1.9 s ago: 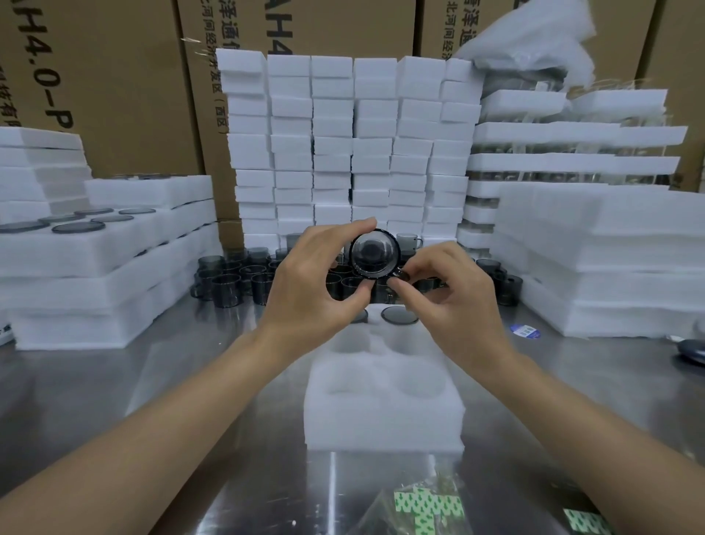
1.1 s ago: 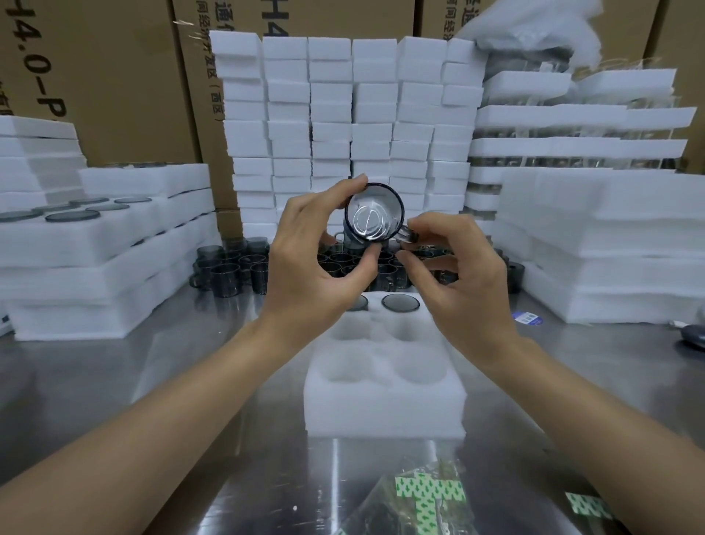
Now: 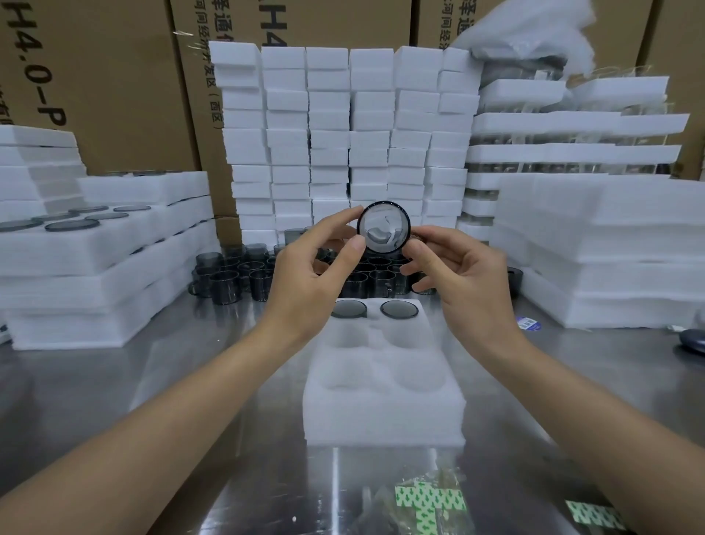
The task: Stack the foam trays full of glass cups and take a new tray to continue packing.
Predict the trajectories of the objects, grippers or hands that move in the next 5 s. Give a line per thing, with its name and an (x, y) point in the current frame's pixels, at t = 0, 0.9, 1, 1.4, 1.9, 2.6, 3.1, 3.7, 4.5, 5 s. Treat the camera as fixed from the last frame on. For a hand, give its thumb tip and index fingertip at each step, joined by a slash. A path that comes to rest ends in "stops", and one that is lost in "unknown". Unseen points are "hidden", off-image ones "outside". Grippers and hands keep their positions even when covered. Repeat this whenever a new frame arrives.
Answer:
smoky glass cup with handle: (383, 227) (387, 244) (395, 251) (397, 272) (382, 261) (374, 280) (356, 300) (345, 320) (346, 330) (346, 336)
left hand: (356, 237)/(358, 210) (386, 270)/(367, 225) (383, 275)/(363, 216) (372, 299)/(382, 236) (380, 288)/(366, 241) (389, 307)/(388, 255) (344, 324)/(366, 277) (336, 335)/(355, 301) (347, 318)/(361, 305) (351, 342)/(364, 316)
right hand: (414, 244)/(413, 232) (393, 272)/(406, 232) (396, 275)/(412, 237) (379, 295)/(390, 242) (393, 290)/(396, 240) (390, 280)/(389, 243) (372, 295)/(384, 289) (373, 320)/(384, 322) (375, 320)/(376, 336) (367, 329)/(379, 349)

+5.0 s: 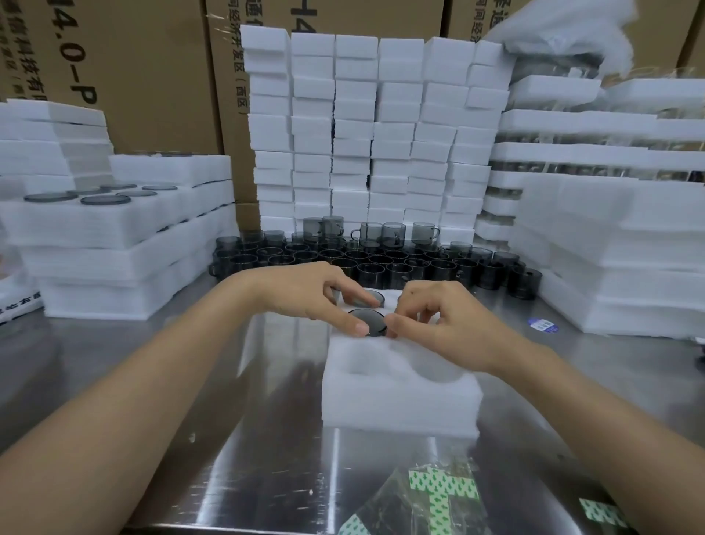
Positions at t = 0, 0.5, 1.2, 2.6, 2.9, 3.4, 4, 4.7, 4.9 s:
smoky glass cup with handle: hidden hidden (256, 275) (396, 244) (396, 234) (402, 242) (412, 263) (416, 242) (417, 245)
left hand: (369, 329)/(382, 306) (367, 329)/(336, 344) (270, 294)/(261, 260) (392, 263)/(386, 264) (393, 260)/(388, 246) (389, 259)/(379, 208) (425, 296)/(411, 249) (412, 272)/(405, 213) (401, 275)/(404, 219)
right hand: (386, 318)/(397, 339) (421, 299)/(447, 317) (424, 293)/(441, 312) (405, 272)/(422, 261) (412, 268)/(413, 271) (414, 269)/(412, 271) (438, 247)/(436, 249) (417, 267)/(417, 223) (403, 275)/(425, 219)

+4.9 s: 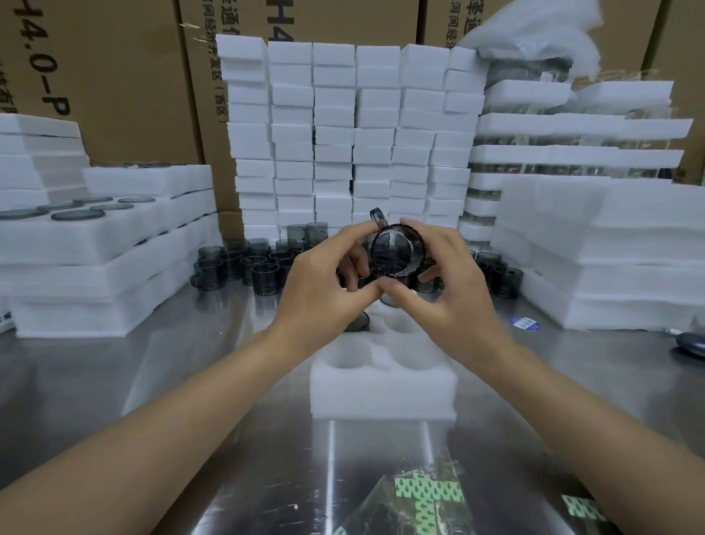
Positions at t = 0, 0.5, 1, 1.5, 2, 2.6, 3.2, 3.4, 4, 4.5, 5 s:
smoky glass cup with handle: (395, 250) (403, 236) (407, 230) (401, 249) (403, 231) (394, 283) (402, 307) (401, 310) (401, 319) stops
left hand: (383, 280)/(383, 224) (381, 266)/(382, 203) (371, 262)/(374, 206) (376, 261)/(380, 236) (373, 232)/(371, 203) (355, 276)/(375, 256) (343, 296)/(380, 284) (343, 300)/(382, 291) (359, 310)/(383, 311) (325, 308)/(333, 297) (369, 296)/(363, 264)
right hand: (384, 280)/(404, 224) (405, 264)/(424, 204) (405, 254)/(427, 204) (424, 239)/(408, 231) (417, 249)/(421, 209) (394, 274)/(416, 287) (394, 304)/(424, 304) (398, 311)/(427, 312) (388, 325)/(405, 317) (417, 296)/(434, 334) (401, 291)/(401, 271)

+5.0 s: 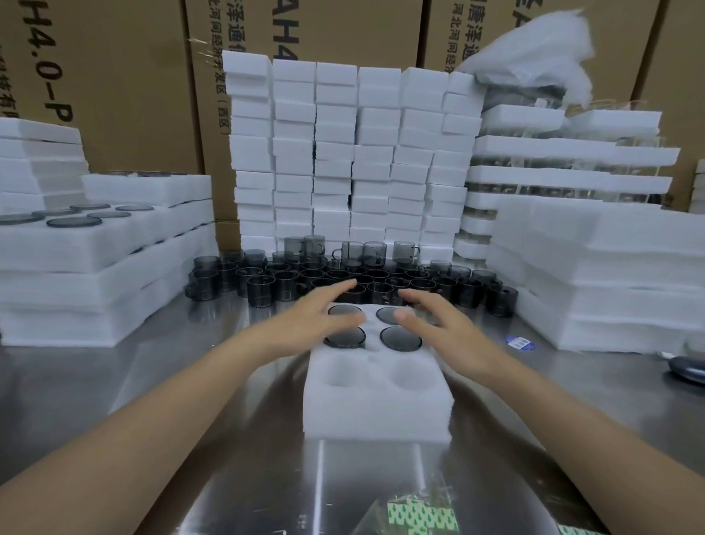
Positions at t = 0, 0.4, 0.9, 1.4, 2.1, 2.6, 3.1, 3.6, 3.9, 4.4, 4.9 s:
smoky glass cup with handle: (373, 254) (373, 254) (373, 254) (373, 254) (373, 247) (378, 223) (376, 256) (391, 224) (380, 231) (383, 234) (389, 251)
left hand: (365, 312)/(360, 279) (370, 331)/(367, 308) (354, 301)/(363, 288) (311, 324)/(314, 312) (321, 330)/(321, 302) (316, 314)/(326, 304) (367, 296)/(361, 247) (369, 295)/(364, 224) (365, 296)/(355, 224) (364, 303)/(361, 231) (372, 307)/(374, 237)
right hand: (397, 308)/(397, 288) (380, 336)/(374, 303) (397, 315)/(388, 296) (424, 297)/(431, 310) (366, 255)/(375, 248) (381, 236)/(385, 236) (390, 292)/(386, 283) (406, 263)/(423, 235) (400, 264)/(407, 254) (405, 268)/(409, 259) (403, 280)/(413, 274)

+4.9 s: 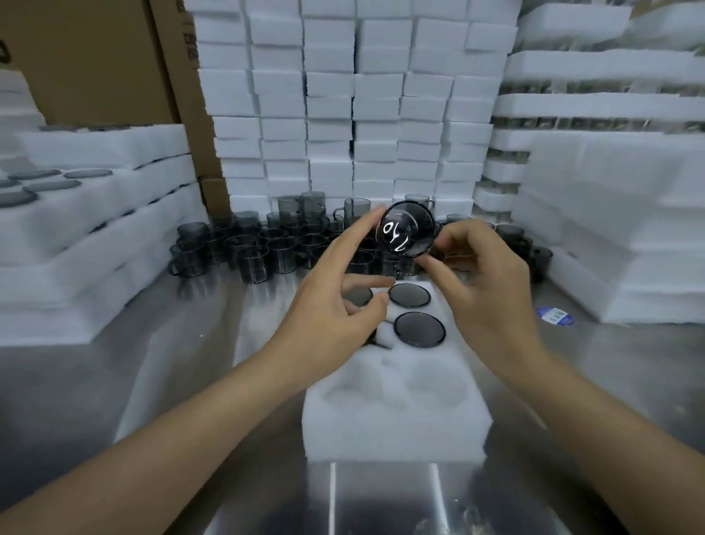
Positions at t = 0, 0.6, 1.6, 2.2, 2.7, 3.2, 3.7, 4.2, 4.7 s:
smoky glass cup with handle: (407, 229) (404, 227) (394, 252) (392, 241) (413, 254) (415, 282) (399, 253) (406, 281) (344, 325)
left hand: (384, 294)/(385, 206) (387, 291)/(383, 204) (390, 289)/(376, 217) (389, 282)/(373, 225) (376, 288)/(379, 210) (409, 295)/(400, 241) (368, 262)/(380, 232) (390, 278)/(397, 268) (314, 232)/(360, 261)
right hand: (422, 257)/(435, 251) (419, 254)/(433, 247) (422, 262)/(403, 264) (381, 270)/(394, 236) (392, 279)/(414, 230) (385, 299)/(384, 246) (385, 285)/(413, 246) (377, 311)/(382, 253) (357, 330)/(374, 323)

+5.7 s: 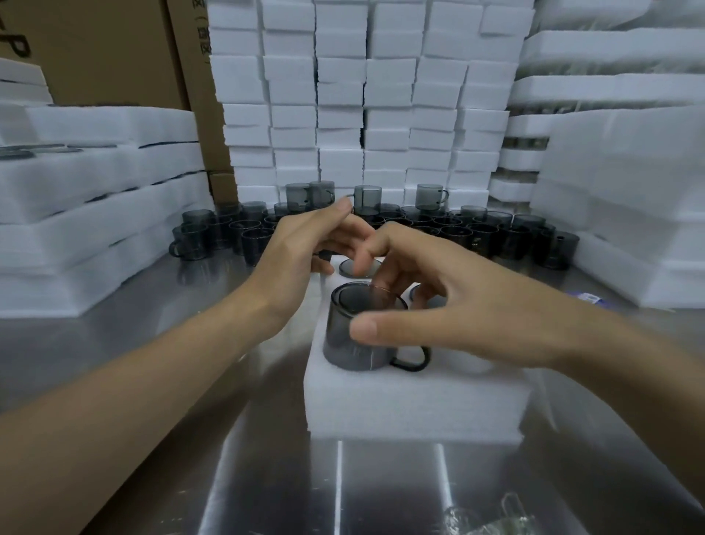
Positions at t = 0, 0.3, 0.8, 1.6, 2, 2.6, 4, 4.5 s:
smoky glass cup with handle: (361, 328) (364, 326) (361, 326) (362, 336) (361, 336) (362, 344) (353, 354) (353, 354)
smoky glass cup with handle: (367, 200) (367, 200) (367, 200) (367, 200) (367, 200) (367, 200) (367, 200) (367, 185)
left hand: (343, 198)/(372, 235) (345, 200)/(372, 238) (353, 212)/(377, 252) (375, 230)/(367, 251) (322, 364)/(340, 316) (340, 373)/(331, 335) (360, 194)/(361, 189) (366, 205)/(365, 202)
right hand: (353, 330)/(358, 289) (345, 321)/(341, 293) (337, 345)/(336, 326) (382, 304)/(365, 280) (400, 352)/(376, 311) (392, 365)/(378, 328) (451, 236)/(433, 249) (450, 241)/(432, 257)

